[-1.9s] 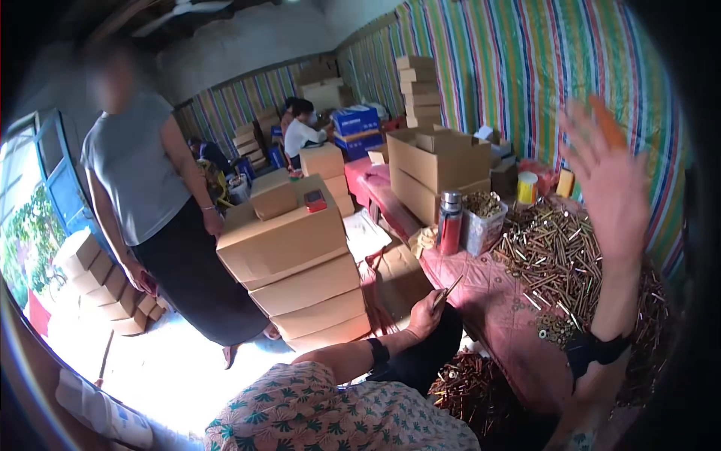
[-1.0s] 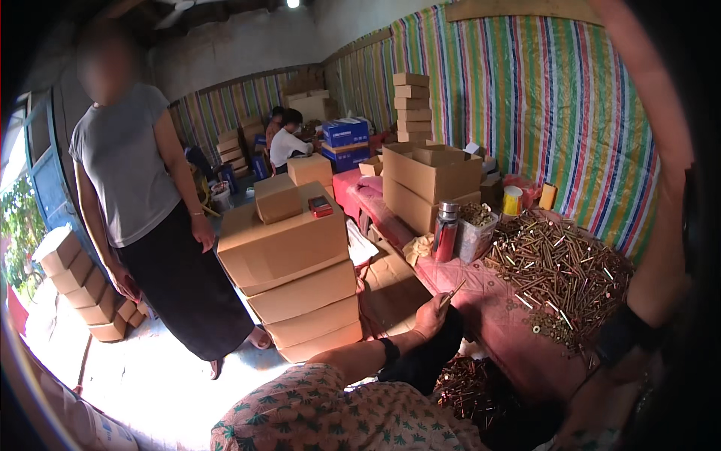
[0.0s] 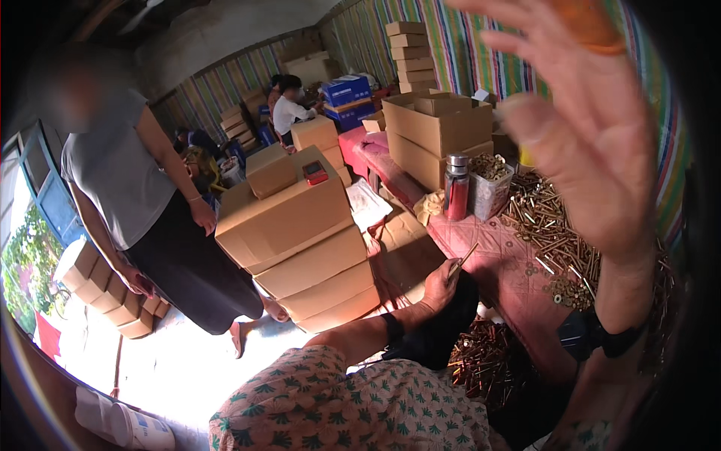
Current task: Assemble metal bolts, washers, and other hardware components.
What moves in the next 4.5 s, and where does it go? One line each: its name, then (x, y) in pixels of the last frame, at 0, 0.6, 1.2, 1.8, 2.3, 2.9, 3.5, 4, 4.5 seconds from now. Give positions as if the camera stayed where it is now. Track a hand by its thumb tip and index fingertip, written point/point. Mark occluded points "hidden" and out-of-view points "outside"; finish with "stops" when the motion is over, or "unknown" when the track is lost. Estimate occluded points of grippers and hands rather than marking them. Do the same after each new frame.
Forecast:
brass-colored bolt: (466, 257) (467, 256) (467, 256) (462, 247) (470, 260) (456, 252) (475, 261) (467, 261) (499, 253)
bunch of brass-colored bolts: hidden hidden (446, 271) (440, 257) (447, 271) (433, 264) hidden hidden (473, 250)
left hand: (456, 274)/(457, 260) (457, 275)/(459, 266) (458, 272)/(458, 274) (453, 262)/(455, 259) (459, 272)/(459, 267) (446, 265)/(445, 260) (457, 275)/(458, 265) (456, 274)/(455, 263) (485, 263)/(488, 265)
right hand: (485, 177)/(456, 64) (547, 308)/(552, 269) (611, 325)/(629, 309) (625, 339)/(642, 330) (644, 309)/(663, 300) (630, 298)/(644, 290) (638, 307)/(650, 296) (631, 299)/(643, 284) (577, 308)/(586, 293)

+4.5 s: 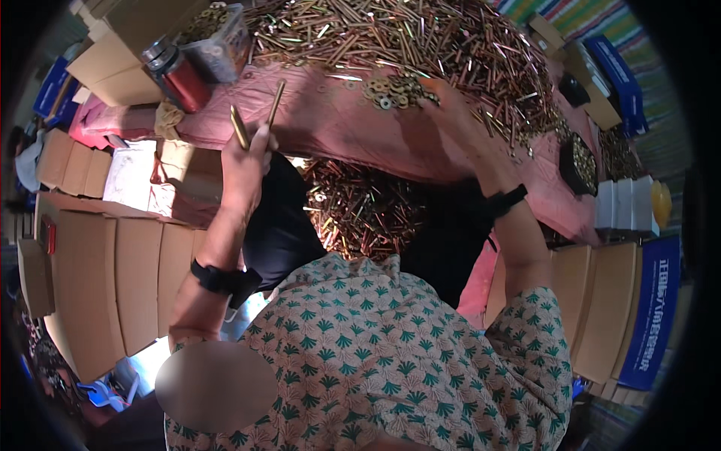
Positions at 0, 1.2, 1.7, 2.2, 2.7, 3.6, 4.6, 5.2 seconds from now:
brass-colored bolt: (275, 105) (348, 88) (379, 106) (382, 112) (375, 117) (386, 104) (389, 116) (388, 115)
bunch of brass-colored bolts: (240, 127) (319, 95) (348, 106) (354, 112) (351, 108) (351, 107) (357, 112) (337, 97)
left hand: (266, 129)/(271, 128) (342, 104)/(343, 98) (366, 121)/(370, 118) (370, 126)/(374, 121) (370, 122)/(375, 121) (371, 120)/(372, 118) (380, 129)/(378, 125) (362, 102)/(364, 97)
right hand: (423, 101)/(424, 80) (366, 105)/(363, 100) (394, 90)/(394, 88) (397, 97)/(400, 94) (389, 106)/(392, 101) (422, 79)/(421, 78) (400, 99)/(399, 96) (397, 74)/(398, 70)

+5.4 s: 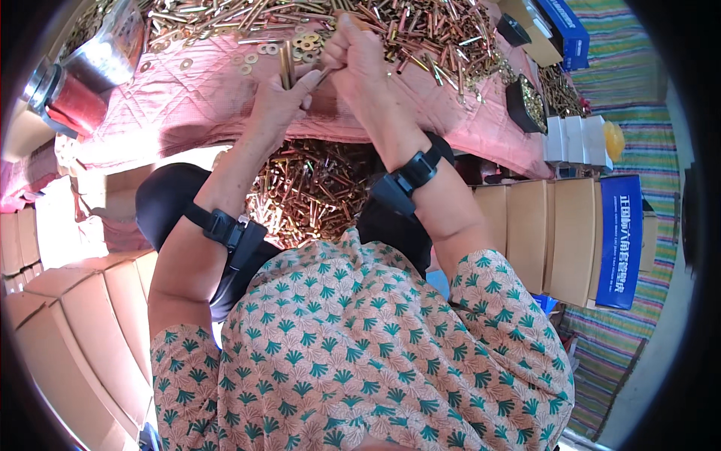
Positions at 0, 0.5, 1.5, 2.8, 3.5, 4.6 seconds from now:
brass-colored bolt: (321, 77) (314, 61) (346, 84) (345, 100) hidden hidden
bunch of brass-colored bolts: (286, 64) (279, 70) (304, 85) (311, 97) (221, 66) (278, 76)
brass-colored bolt: hidden hidden hidden hidden (234, 58) (302, 68)
left hand: (317, 75)/(317, 72) (306, 77)/(312, 76) (326, 98)/(337, 96) (328, 115)/(335, 115) (249, 69)/(256, 65) (301, 82)/(303, 73)
right hand: (345, 17)/(342, 27) (394, 63)/(394, 60) (367, 64)/(362, 56) (361, 76)/(360, 79) (276, 26)/(272, 18) (325, 54)/(325, 46)

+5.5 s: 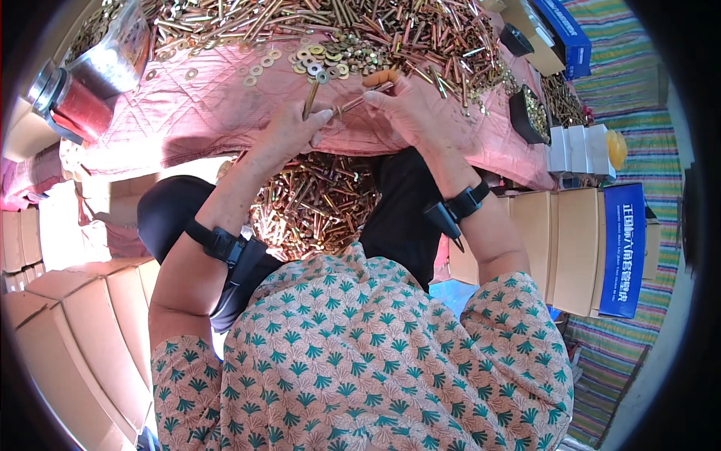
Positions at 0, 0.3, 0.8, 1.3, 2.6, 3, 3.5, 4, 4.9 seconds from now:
bunch of brass-colored bolts: (310, 99) (306, 99) (280, 67) (279, 76) (283, 82) (301, 87) (306, 88) (309, 91) (310, 97)
brass-colored bolt: (351, 104) (350, 98) hidden hidden (310, 68) (333, 79) (346, 81) (349, 86) (343, 94)
left hand: (329, 119)/(331, 119) (330, 118)/(330, 114) (305, 75)/(305, 62) (300, 79)/(302, 69) (306, 87)/(312, 82) (323, 98)/(328, 92) (328, 100)/(339, 97) (328, 103)/(337, 97) (327, 110)/(336, 103)
right hand: (365, 98)/(364, 83) (366, 80)/(360, 75) (339, 47)/(342, 35) (337, 54)/(334, 48) (353, 50)/(350, 43) (354, 59)/(346, 50) (370, 66)/(360, 53) (371, 63)/(367, 58) (360, 69)/(357, 68)

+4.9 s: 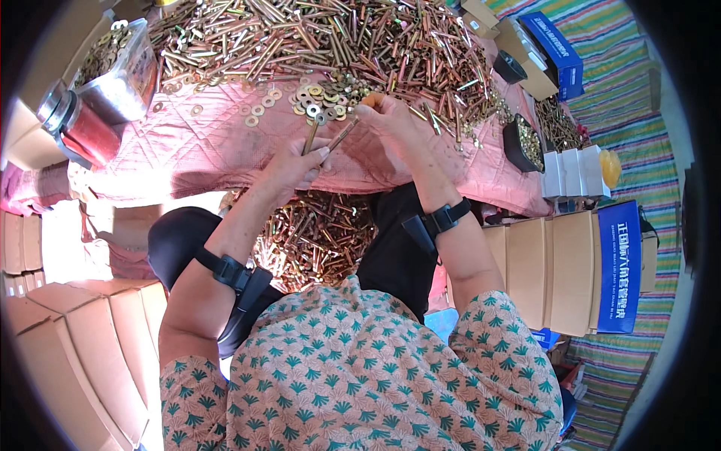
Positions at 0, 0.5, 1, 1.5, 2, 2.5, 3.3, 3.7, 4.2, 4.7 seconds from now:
bunch of brass-colored bolts: (310, 138) (320, 159) (307, 134) (298, 129) (225, 113) (247, 118) (248, 140) (237, 129) (219, 126) (232, 132)
brass-colored bolt: (341, 135) (357, 171) hidden hidden hidden hidden hidden hidden hidden hidden
handful of metal bolts: hidden hidden hidden hidden (275, 97) (280, 104) (275, 108) (268, 117) hidden hidden
left hand: (326, 151)/(334, 144) (331, 171)/(335, 164) (317, 138)/(320, 143) (313, 132)/(318, 134) (244, 110)/(252, 106) (264, 118)/(271, 116) (256, 132)/(262, 126) (237, 121)/(248, 119) (216, 108)/(227, 108) (214, 108)/(233, 109)
right hand: (357, 110)/(355, 109) (359, 117)/(359, 115) (339, 58)/(351, 52) (362, 69)/(361, 53) (294, 97)/(271, 70) (292, 103)/(273, 94) (301, 94)/(287, 85) (272, 107)/(257, 101) (269, 79)/(268, 74) (241, 109)/(229, 102)

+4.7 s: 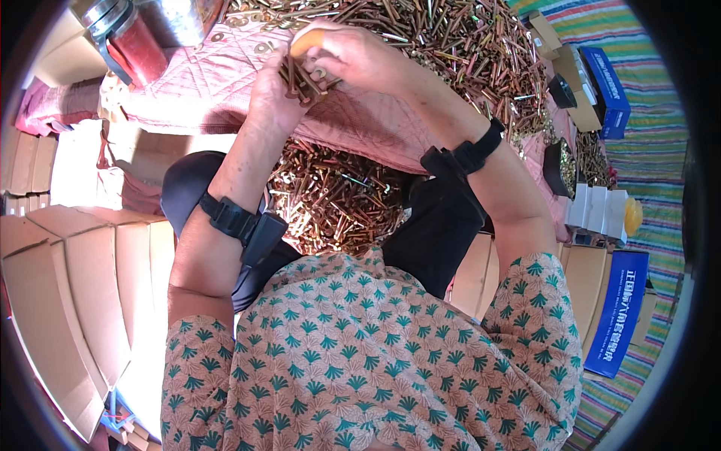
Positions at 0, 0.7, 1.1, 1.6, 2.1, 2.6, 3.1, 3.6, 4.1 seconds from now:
bunch of brass-colored bolts: (295, 77) (302, 74) (258, 66) (300, 71) (340, 85) (343, 87) (350, 91) (352, 95) (369, 108)
brass-colored bolt: hidden (343, 31) (273, 31) (329, 51) (377, 78) (379, 81) (384, 91) (388, 99) (407, 117)
left hand: (282, 49)/(302, 54) (310, 53)/(317, 55) (282, 53)/(280, 52) (325, 71)/(322, 69) (364, 101)/(361, 99) (367, 103)/(365, 98) (371, 112)/(368, 107) (373, 119)/(371, 113) (385, 134)/(384, 129)
right hand: (317, 55)/(306, 44) (342, 38)/(341, 38) (302, 72)/(301, 61) (369, 78)/(370, 70) (435, 76)/(435, 73) (443, 70)/(449, 64) (408, 105)/(410, 90) (411, 114)/(416, 107) (424, 110)/(429, 106)

